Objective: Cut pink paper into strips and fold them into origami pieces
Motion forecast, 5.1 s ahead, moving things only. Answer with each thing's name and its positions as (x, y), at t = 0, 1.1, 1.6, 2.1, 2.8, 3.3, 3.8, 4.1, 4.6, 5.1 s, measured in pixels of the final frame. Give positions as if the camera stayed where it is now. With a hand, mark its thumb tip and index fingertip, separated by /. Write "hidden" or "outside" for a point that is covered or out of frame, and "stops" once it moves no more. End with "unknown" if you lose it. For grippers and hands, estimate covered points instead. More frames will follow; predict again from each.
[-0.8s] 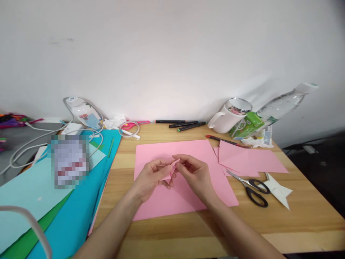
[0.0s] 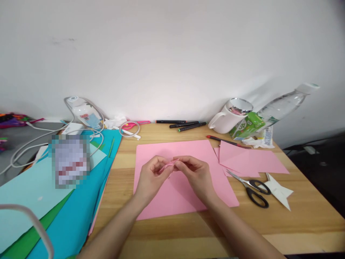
left hand: (174, 167)/(170, 167) (177, 171)/(170, 167) (173, 166)/(171, 161) (169, 165)/(161, 156) (170, 165)/(170, 164) (169, 165)/(174, 163) (172, 167)/(170, 161) (174, 167)/(173, 168) (177, 169)/(177, 168) (173, 164)/(175, 170)

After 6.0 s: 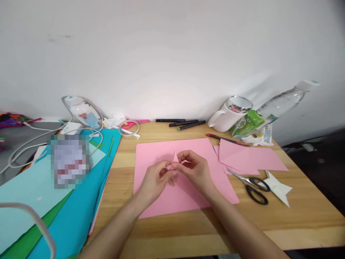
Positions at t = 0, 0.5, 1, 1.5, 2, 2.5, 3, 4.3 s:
folded pink origami paper: (174, 163) (175, 165) (171, 158) (170, 158) (168, 159) (167, 160) (167, 158) (166, 163)
left hand: (179, 170)/(178, 171) (179, 174)/(179, 177) (175, 165)/(177, 172) (169, 165)/(174, 162) (169, 166)/(170, 177) (167, 169)/(169, 181) (169, 166)/(174, 169) (170, 163)/(170, 167)
right hand: (174, 162)/(177, 160) (179, 165)/(174, 158) (175, 165)/(175, 150) (176, 165)/(170, 158) (175, 168)/(170, 163) (175, 169)/(170, 168) (174, 169)/(167, 166) (168, 169)/(172, 170)

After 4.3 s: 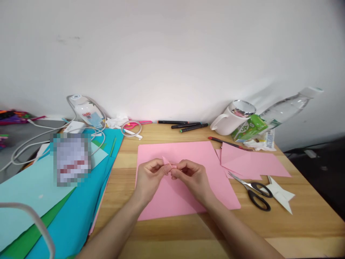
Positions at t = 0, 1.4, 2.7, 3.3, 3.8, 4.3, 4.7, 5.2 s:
folded pink origami paper: (169, 165) (169, 168) (176, 172) (173, 163) (178, 165) (177, 165) (176, 169) (176, 166)
left hand: (173, 165)/(172, 169) (170, 163)/(167, 170) (177, 168)/(174, 172) (176, 166)/(172, 168) (180, 171)/(177, 173) (177, 168)/(180, 167) (176, 166)/(181, 172) (180, 170)/(181, 174)
right hand: (171, 171)/(174, 172) (173, 170)/(172, 170) (177, 166)/(181, 173) (178, 167)/(176, 167) (183, 163)/(179, 166) (180, 164)/(180, 162) (180, 162)/(181, 162) (182, 161)/(181, 162)

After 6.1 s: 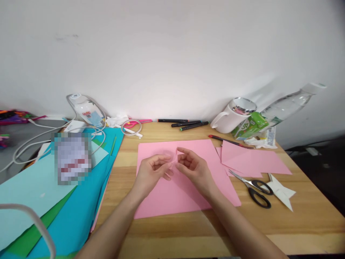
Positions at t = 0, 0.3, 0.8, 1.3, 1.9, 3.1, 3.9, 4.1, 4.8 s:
right hand: (176, 163)/(177, 150) (177, 163)/(180, 158) (178, 164)/(178, 160) (177, 164)/(176, 160) (178, 163)/(178, 160) (177, 163)/(175, 163) (175, 164)/(180, 168) (175, 165)/(179, 169) (175, 166)/(176, 161)

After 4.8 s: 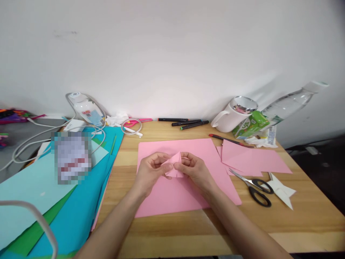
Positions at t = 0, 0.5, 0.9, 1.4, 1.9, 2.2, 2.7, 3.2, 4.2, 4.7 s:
folded pink origami paper: (174, 165) (176, 163) (177, 163) (177, 162) (176, 173) (176, 175) (176, 170) (172, 161) stops
left hand: (175, 166)/(172, 159) (177, 167)/(173, 162) (177, 166)/(173, 162) (173, 163)/(172, 163) (174, 166)/(174, 170) (174, 166)/(175, 170) (170, 167)/(176, 161) (169, 159)/(167, 162) (173, 162)/(166, 167) (173, 162)/(168, 162)
right hand: (175, 165)/(177, 160) (176, 165)/(181, 168) (176, 165)/(181, 168) (175, 165)/(184, 170) (174, 165)/(174, 164) (177, 161)/(176, 169) (180, 156)/(178, 162) (176, 161)/(183, 156) (175, 164)/(178, 160) (175, 164)/(178, 163)

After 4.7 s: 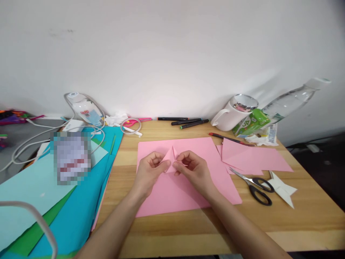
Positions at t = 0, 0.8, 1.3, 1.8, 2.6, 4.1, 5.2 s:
left hand: (172, 162)/(167, 161) (172, 161)/(166, 164) (170, 161)/(167, 163) (174, 164)/(170, 164) (169, 159)/(169, 164) (173, 162)/(170, 165) (173, 160)/(176, 168)

